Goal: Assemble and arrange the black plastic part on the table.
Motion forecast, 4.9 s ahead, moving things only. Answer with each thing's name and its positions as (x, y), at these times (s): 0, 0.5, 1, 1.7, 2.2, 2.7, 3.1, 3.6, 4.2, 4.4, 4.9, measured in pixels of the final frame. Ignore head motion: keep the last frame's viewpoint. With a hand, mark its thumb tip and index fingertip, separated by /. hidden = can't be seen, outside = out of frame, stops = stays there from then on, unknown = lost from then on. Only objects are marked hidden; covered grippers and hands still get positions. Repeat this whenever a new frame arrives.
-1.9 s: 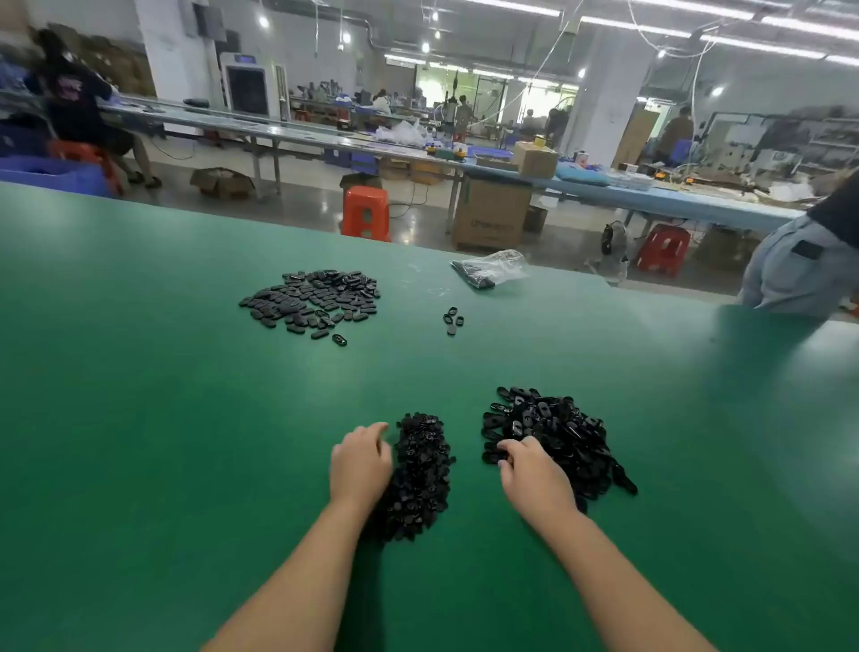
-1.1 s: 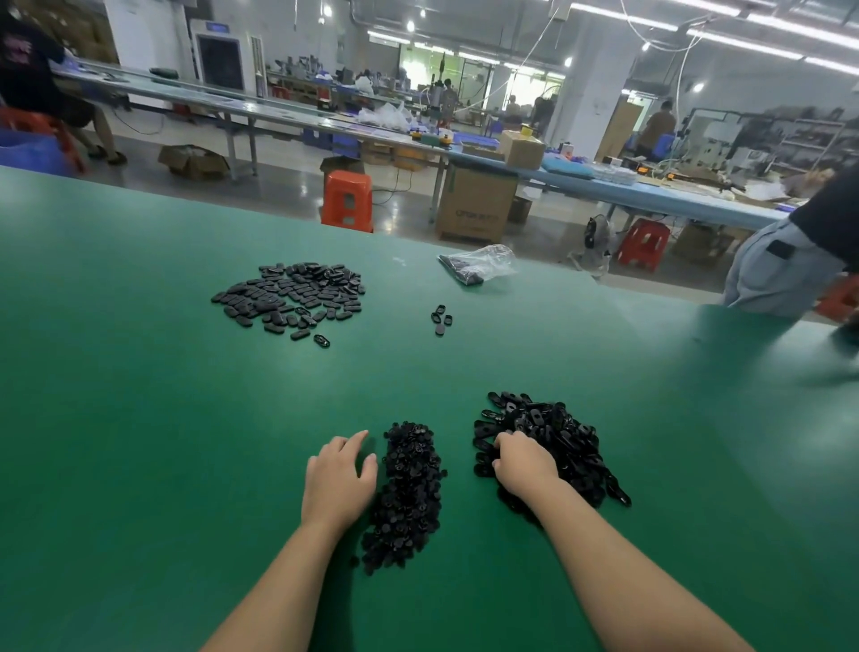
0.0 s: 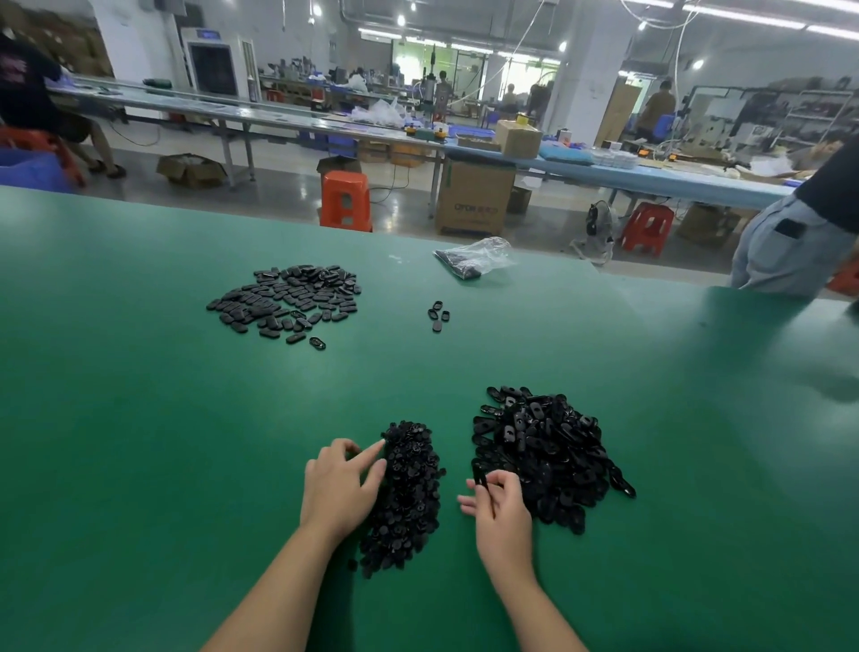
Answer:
black oval plastic shell: (481, 476) (477, 479) (475, 480) (475, 482) (467, 478) (463, 481) (463, 482) (461, 480) (467, 487) stops
small black plastic button: hidden hidden (377, 470) (361, 459) (368, 454) (364, 439) (400, 449) (450, 472) hidden hidden hidden
left hand: (378, 456)/(380, 437) (376, 464)/(378, 456) (377, 469)/(375, 470) (357, 458)/(358, 466) (360, 459)/(372, 452) (361, 444)/(366, 433) (397, 455)/(399, 451) (443, 472)/(449, 475) (452, 476)/(458, 479) (458, 474)/(458, 471) (458, 484)/(464, 487)
right hand: (482, 488)/(480, 484) (485, 486)/(477, 473) (482, 488)/(473, 480) (475, 490)/(470, 480) (471, 485)/(469, 477) (468, 490)/(463, 473) (475, 491)/(462, 475) (471, 492)/(460, 477) (469, 492)/(458, 479) (473, 492)/(461, 479) (472, 489)/(466, 484)

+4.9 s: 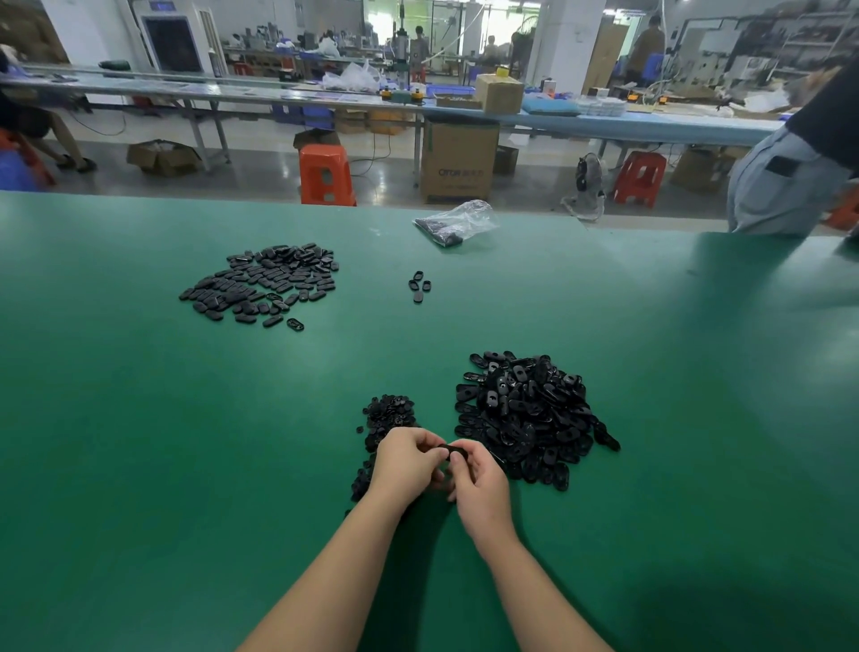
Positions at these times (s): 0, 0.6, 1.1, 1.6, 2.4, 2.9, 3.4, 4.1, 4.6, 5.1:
black oval plastic shell: (454, 452) (452, 449) (452, 449) (452, 451) (283, 432) stops
black oval plastic shell: hidden hidden hidden hidden hidden hidden hidden (443, 459) (447, 436) (450, 457)
small black plastic button: hidden hidden hidden (359, 429) (359, 429) (355, 434) hidden hidden hidden (336, 440)
left hand: (440, 452)/(445, 455) (443, 448)/(442, 450) (440, 447)/(447, 444) (439, 450)/(448, 436) (291, 435)/(273, 430) (351, 443)/(349, 441) (337, 444)/(336, 445) (334, 442)/(335, 449) (329, 454)/(337, 445) (331, 452)/(332, 436)
right hand: (454, 456)/(447, 452) (458, 458)/(447, 451) (456, 455)/(449, 450) (455, 456)/(446, 455) (447, 455)/(439, 453) (448, 461)/(438, 458) (454, 449)/(442, 442) (442, 458)/(449, 447) (446, 442)/(431, 435) (449, 467)/(448, 450)

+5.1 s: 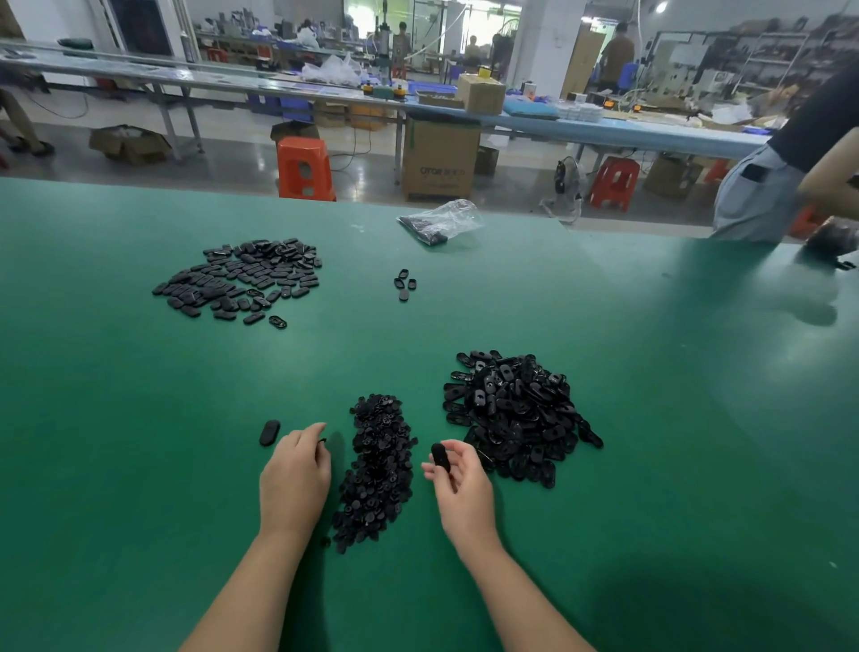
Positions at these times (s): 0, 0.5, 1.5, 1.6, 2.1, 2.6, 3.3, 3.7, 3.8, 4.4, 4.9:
small black plastic button: (323, 441) (321, 440) (376, 438) (402, 440) (442, 448) hidden hidden hidden hidden hidden hidden
left hand: (319, 453)/(319, 437) (312, 446)/(320, 439) (375, 444)/(375, 442) (396, 444)/(400, 443) (431, 450)/(439, 452) (434, 457)/(437, 453) (443, 451)/(438, 451) (434, 462)/(428, 461) stops
right hand: (439, 467)/(438, 449) (433, 464)/(435, 453) (437, 466)/(428, 455) (438, 464)/(435, 459) (438, 463)/(434, 474) (448, 456)/(427, 465) (456, 453)/(438, 473) (442, 457)/(435, 454) stops

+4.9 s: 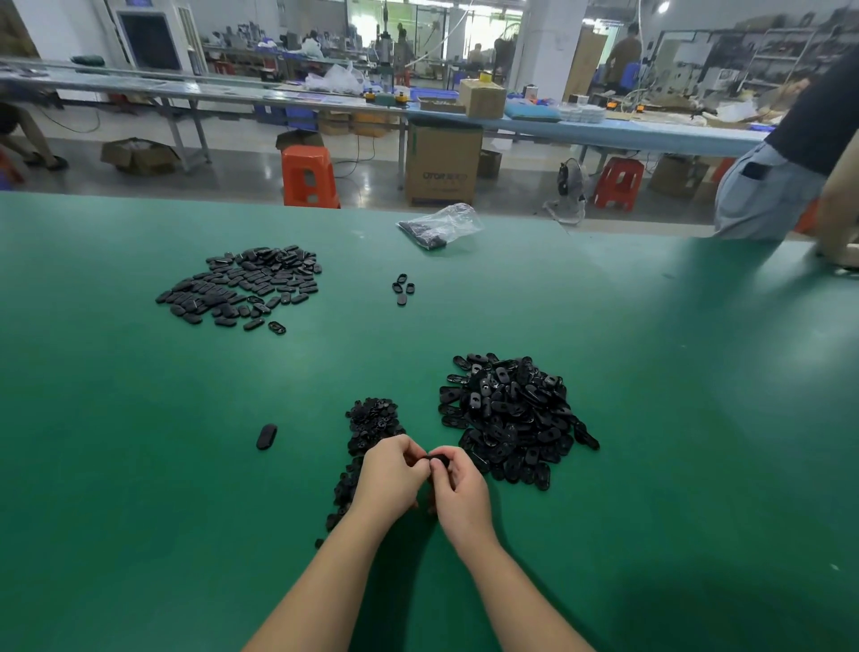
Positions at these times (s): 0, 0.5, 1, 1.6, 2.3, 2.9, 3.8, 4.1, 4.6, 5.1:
black oval plastic shell: (267, 437) (267, 437) (261, 435) (254, 433) (241, 418) (247, 414) (239, 430) stops
black oval plastic shell: (438, 460) (438, 458) (301, 439) (268, 441) (266, 429) (264, 420) (253, 421) stops
left hand: (423, 460)/(424, 464) (427, 456)/(431, 445) (304, 451)/(287, 448) (276, 461)/(264, 443) (261, 454)/(249, 427) (267, 447)/(260, 414) (336, 441)/(344, 429) (337, 457)/(343, 450) (326, 447)/(331, 450) (324, 445)/(330, 447)
right hand: (434, 463)/(426, 461) (436, 460)/(428, 459) (430, 460)/(423, 460) (429, 462)/(421, 464) (427, 463)/(419, 468) (426, 463)/(419, 470) (425, 464)/(418, 473) (424, 465)/(417, 474) (471, 466)/(468, 455) (463, 474)/(471, 467)

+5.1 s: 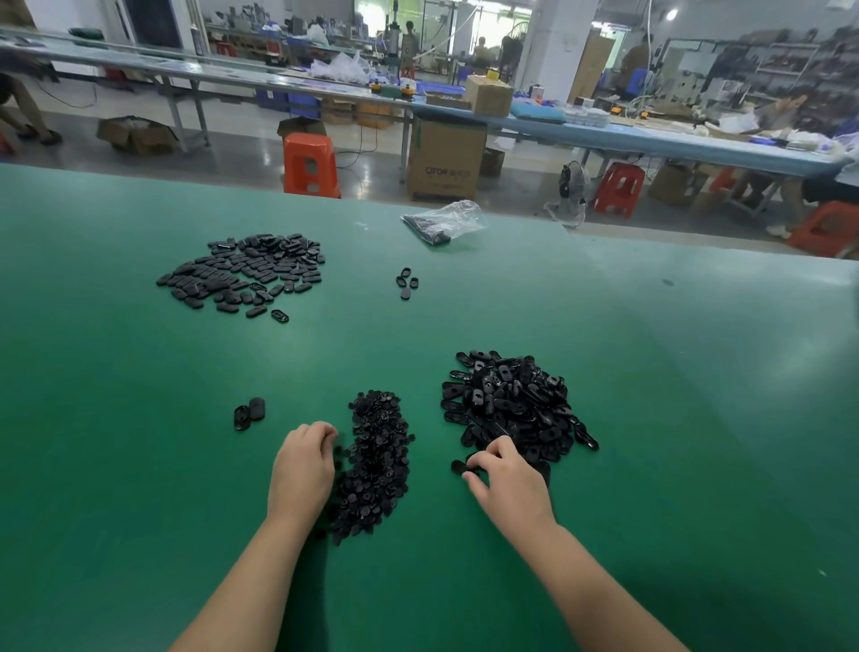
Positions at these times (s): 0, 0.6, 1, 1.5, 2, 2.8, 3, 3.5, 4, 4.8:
black oval plastic shell: (463, 467) (441, 478) (440, 463) (439, 453) (441, 456) (448, 457) (446, 453) (443, 453) (446, 450) (450, 454)
small black plastic button: hidden (335, 436) (340, 443) (332, 421) (423, 443) (438, 451) hidden hidden hidden hidden
left hand: (327, 435)/(333, 438) (328, 442)/(331, 427) (336, 441)/(340, 443) (331, 428)/(333, 426) (421, 451)/(420, 448) (433, 452)/(437, 454) (433, 454)/(437, 455) (440, 451)/(433, 435) (440, 448)/(439, 446) (436, 456)/(438, 459)
right hand: (465, 469)/(473, 463) (437, 476)/(436, 464) (441, 466)/(430, 456) (439, 465)/(432, 439) (440, 461)/(435, 462) (452, 459)/(452, 453) (451, 458)/(442, 446) (452, 459)/(442, 451) stops

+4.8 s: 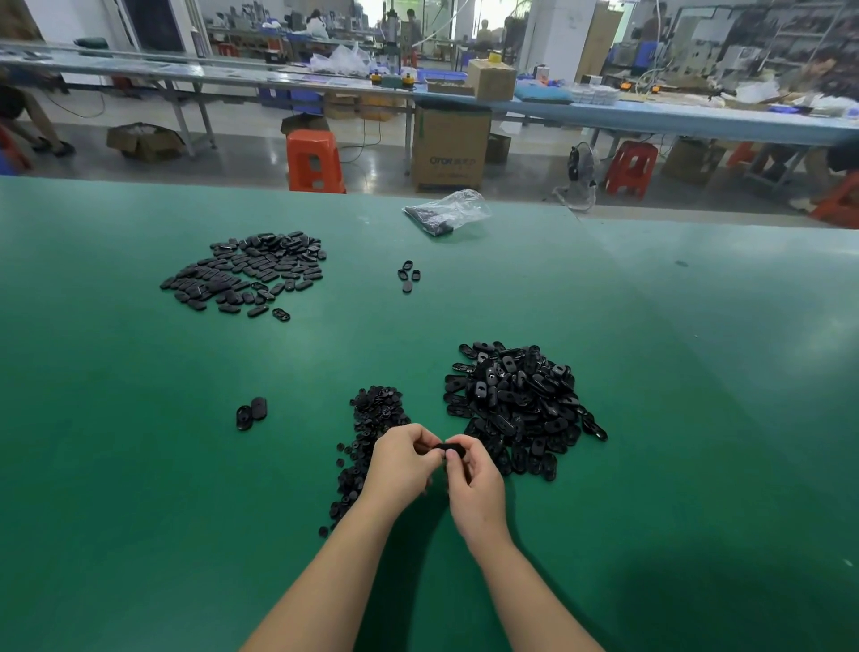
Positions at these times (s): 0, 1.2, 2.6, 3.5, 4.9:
black oval plastic shell: (451, 449) (408, 421) (250, 410) stops
left hand: (438, 451)/(439, 454) (403, 424)/(400, 419) (298, 436)/(301, 431) (317, 432)/(323, 434) (315, 436)/(322, 433)
right hand: (450, 455)/(444, 448) (456, 445)/(457, 430) (446, 450)/(446, 439) (494, 438)/(506, 420) (447, 453)/(442, 450)

